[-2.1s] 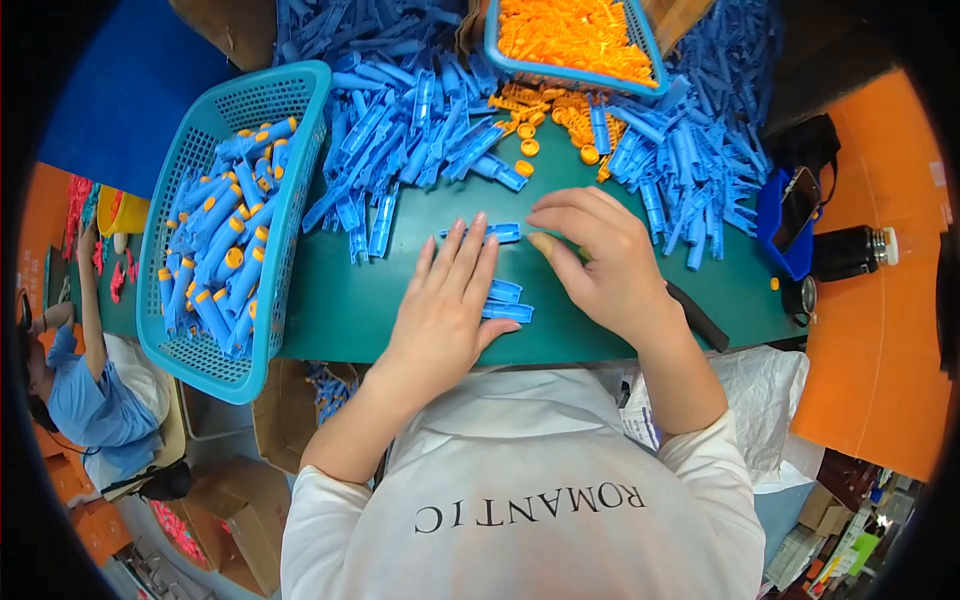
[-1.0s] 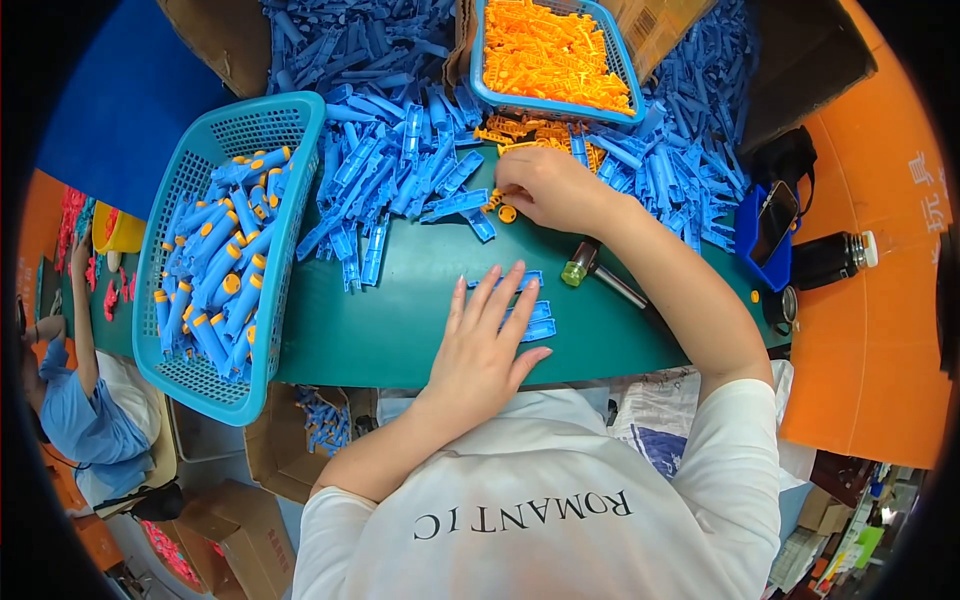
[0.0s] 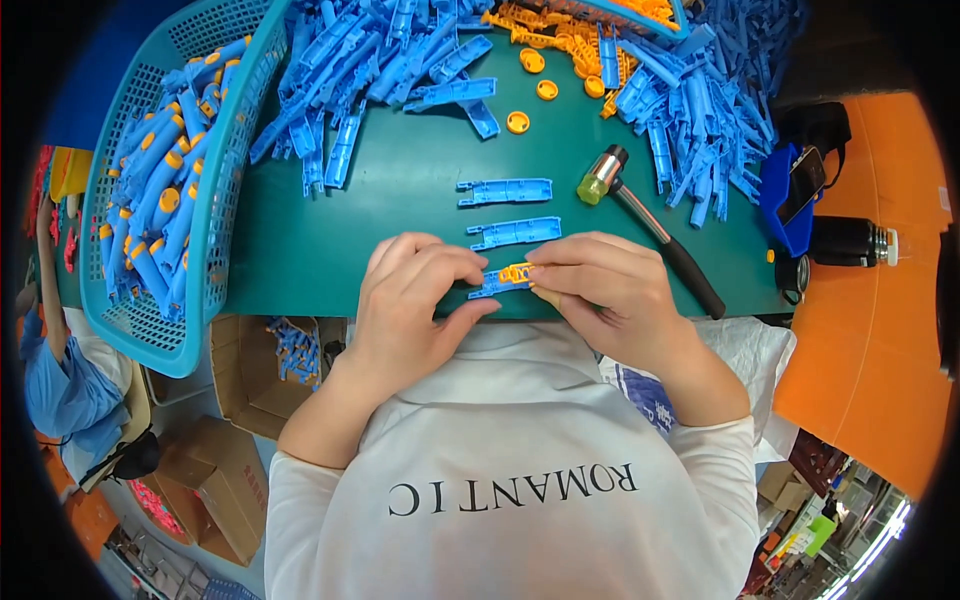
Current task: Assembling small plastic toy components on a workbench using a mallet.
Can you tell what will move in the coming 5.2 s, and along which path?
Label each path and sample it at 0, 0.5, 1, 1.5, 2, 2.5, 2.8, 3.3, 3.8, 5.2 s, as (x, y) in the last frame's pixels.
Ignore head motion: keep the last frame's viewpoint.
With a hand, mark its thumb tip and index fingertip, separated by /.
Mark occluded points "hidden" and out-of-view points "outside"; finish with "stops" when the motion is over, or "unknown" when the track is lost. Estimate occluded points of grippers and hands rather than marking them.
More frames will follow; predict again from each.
orange ribbed plastic insert: (516, 274) (496, 281) (504, 280) (501, 274) (519, 275) (517, 273) (513, 272) hidden hidden hidden
blue rounded plastic cover: (662, 156) (662, 156) (662, 156) (662, 156) (658, 139) (523, 307) (558, 255) (513, 269) (511, 269) (511, 261)
left hand: (485, 302)/(477, 279) (484, 298)/(484, 270) (485, 293)/(488, 284) (481, 303)/(502, 275) (516, 298)/(532, 261) (487, 285)/(491, 274) (478, 283)/(468, 246) (480, 282)/(485, 241) (478, 291)/(502, 263) (468, 265)/(477, 258)
right hand: (538, 291)/(534, 278) (521, 299)/(513, 283) (537, 318)/(517, 293) (683, 193)/(695, 179) (650, 176)/(660, 170) (556, 319)/(560, 297) (589, 273)/(596, 252) (548, 281)/(547, 264) (545, 277)/(543, 272) (545, 261)/(537, 255)

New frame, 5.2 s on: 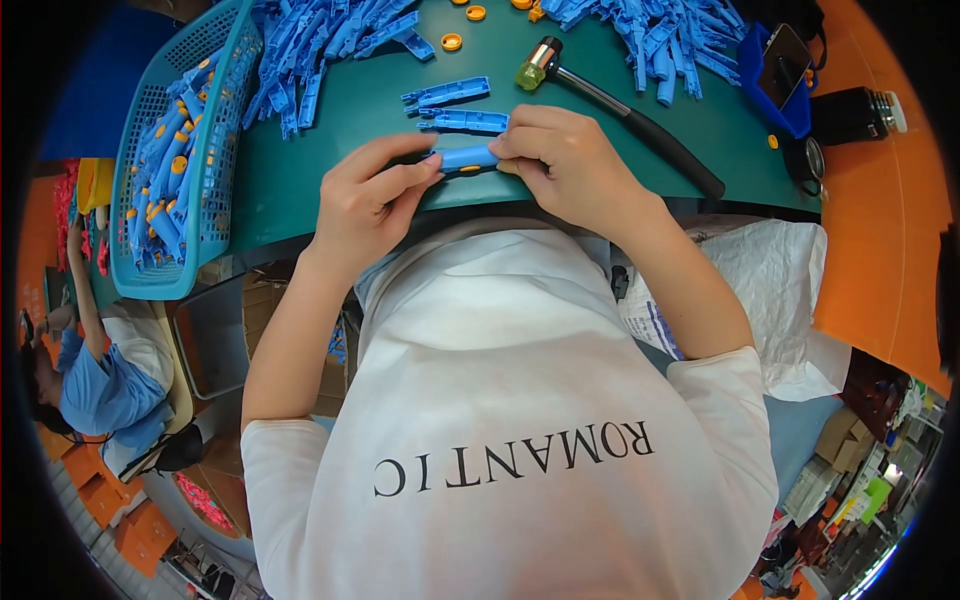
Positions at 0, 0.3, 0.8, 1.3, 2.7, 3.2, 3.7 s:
mallet with yellow-green tip and black handle: (621, 111) (621, 111) (621, 111) (550, 146) (620, 114) stops
blue plastic half shell: (466, 163) (468, 168) (433, 156) (427, 159) (495, 275) (484, 191) (428, 173)
blue rounded plastic cover: (466, 156) (468, 160) (432, 150) (424, 154) (493, 270) (483, 184) (425, 166)
left hand: (431, 171)/(435, 159) (432, 178)/(441, 161) (404, 182)/(412, 162) (410, 184)/(404, 163) (448, 281)/(450, 272) (460, 222)/(463, 158) (454, 177)/(446, 153)
right hand: (510, 159)/(497, 151) (509, 165)/(497, 155) (633, 119)/(630, 88) (572, 173)/(534, 122) (503, 275)/(474, 248) (494, 214)/(495, 173) (454, 60)/(458, 48)

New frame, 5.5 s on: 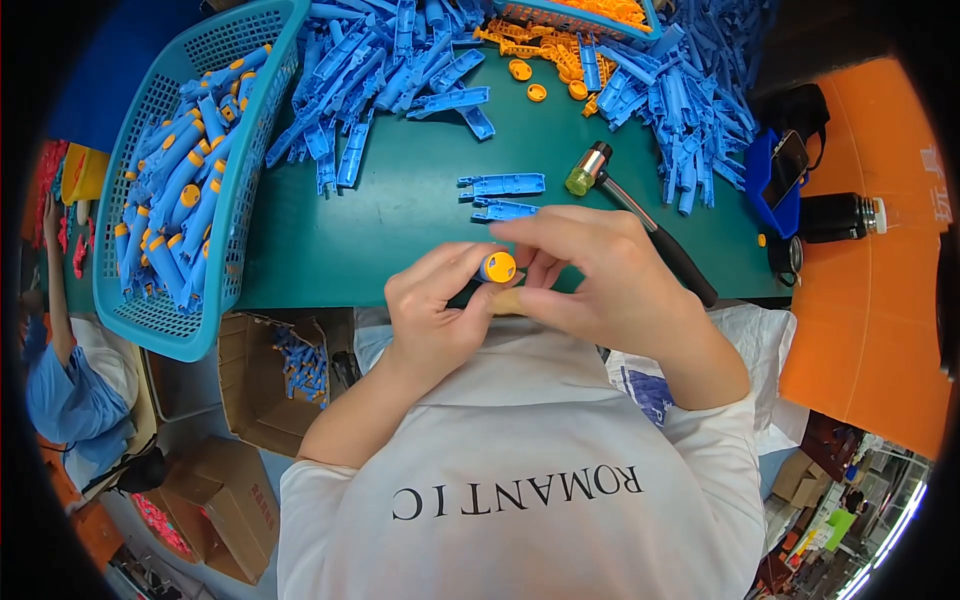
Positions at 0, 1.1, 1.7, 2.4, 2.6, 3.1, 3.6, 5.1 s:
mallet with yellow-green tip and black handle: (645, 219) (609, 295) (654, 205) stops
blue plastic half shell: (509, 211) (509, 211) (509, 211) (512, 235) (520, 240) (517, 236) (519, 236) (511, 272)
bunch of small orange plastic parts: (546, 46) (546, 46) (546, 46) (531, 83) (542, 111) (544, 81) (549, 121) (555, 112)
left hand: (504, 278)/(502, 250) (504, 270)/(504, 244) (337, 175)/(336, 115) (486, 256)/(495, 237) (495, 253)/(507, 223) (500, 251)/(513, 215) (498, 255)/(511, 224) (494, 296)/(491, 261)
right hand: (509, 296)/(502, 251) (599, 301)/(558, 245) (635, 196)/(626, 163) (544, 100)/(510, 79) (554, 76)/(530, 53) (486, 56)/(498, 18) (554, 123)/(536, 98) (547, 209)/(542, 202)

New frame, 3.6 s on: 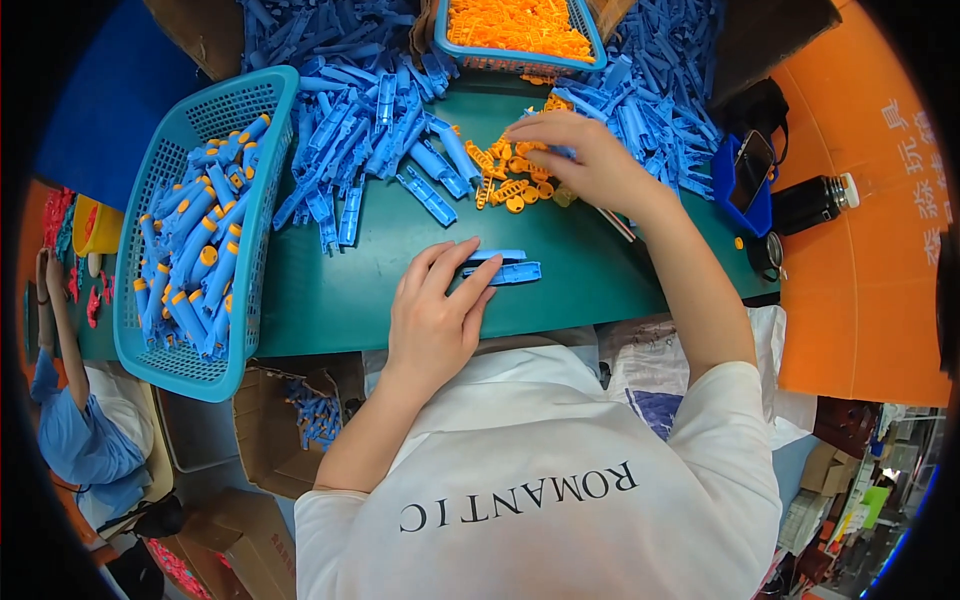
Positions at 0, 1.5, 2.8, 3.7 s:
blue plastic half shell: (504, 274) (500, 307) stops
orange ribbed plastic insert: hidden (506, 242) (487, 307) (495, 305)
left hand: (487, 293)/(495, 264) (487, 330)/(480, 299) (475, 322)/(472, 293) (471, 324)/(478, 313)
right hand: (525, 168)/(507, 147) (528, 247)/(521, 241) (515, 317)/(500, 305) (570, 303)/(560, 270)

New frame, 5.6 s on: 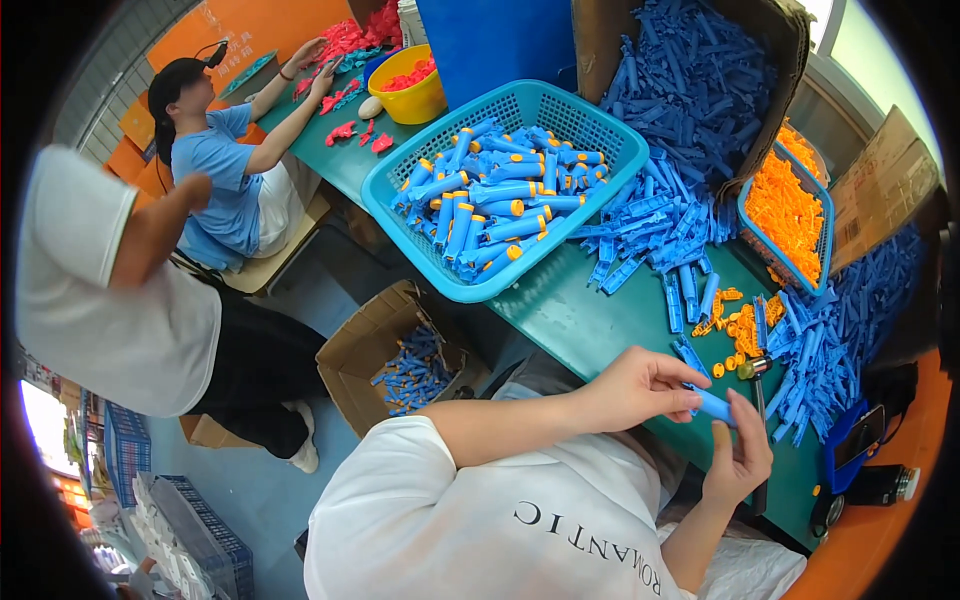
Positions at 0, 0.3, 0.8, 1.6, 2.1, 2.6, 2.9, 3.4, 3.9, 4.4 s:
mallet with yellow-green tip and black handle: (761, 412) (761, 412) (761, 412) (761, 412) (761, 412) (761, 412) (761, 412) (769, 424) (733, 449) (735, 452)
blue rounded plastic cover: (714, 405) (707, 412) (672, 388) (668, 385) (670, 389) (671, 386) (680, 388) (687, 388) stops
left hand: (693, 401)/(708, 385) (664, 412)/(679, 378) (647, 391)/(665, 361) (644, 385)/(661, 360) (649, 388)/(672, 377) (642, 386)/(669, 382) (654, 384)/(665, 385) (669, 392)/(673, 388) stops
right hand: (718, 421)/(733, 401) (713, 434)/(726, 418) (684, 415)/(693, 399) (677, 408)/(683, 395) (677, 408)/(682, 397) (678, 403)/(684, 391) (698, 410)/(709, 390) (765, 439)/(778, 417) (734, 464)/(745, 426) (727, 464)/(743, 430)

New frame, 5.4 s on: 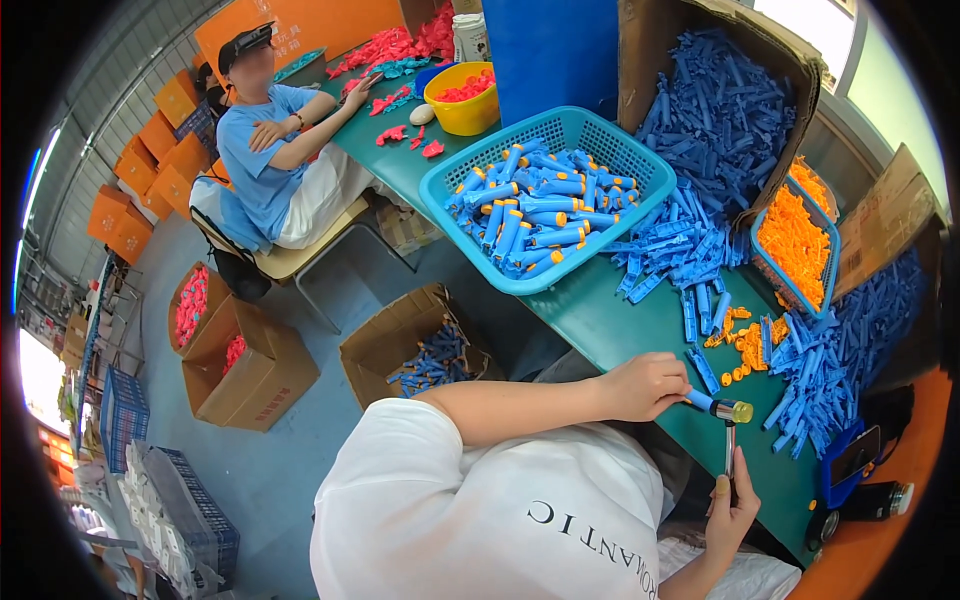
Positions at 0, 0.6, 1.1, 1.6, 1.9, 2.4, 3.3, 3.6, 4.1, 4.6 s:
mallet with yellow-green tip and black handle: (729, 468) (731, 469) (730, 470) (735, 463) (731, 454) (718, 448) (758, 451) stops
blue plastic half shell: (694, 399) (695, 398) (693, 396) (685, 393) (685, 394) (681, 395) (693, 426) (680, 464) (673, 443) (675, 392)
blue rounded plastic cover: (698, 397) (697, 395) (697, 393) (688, 390) (688, 391) (684, 391) (695, 423) (683, 461) (675, 439) (677, 389)
left hand: (676, 400)/(682, 395) (675, 399)/(683, 393) (676, 397)/(683, 392) (668, 393)/(671, 390) (669, 395)/(675, 388) (661, 392)/(673, 379) (665, 416)/(676, 403) (653, 457)/(664, 451) (642, 419)/(658, 419) (670, 397)/(684, 376)
right hand: (721, 476)/(737, 448) (723, 477)/(739, 449) (723, 478)/(738, 449) (726, 476)/(744, 444) (719, 470)/(738, 435) (708, 465)/(725, 428) (754, 459)/(766, 437) (670, 473)/(677, 446) (675, 453)/(686, 436) (704, 385)/(702, 377)

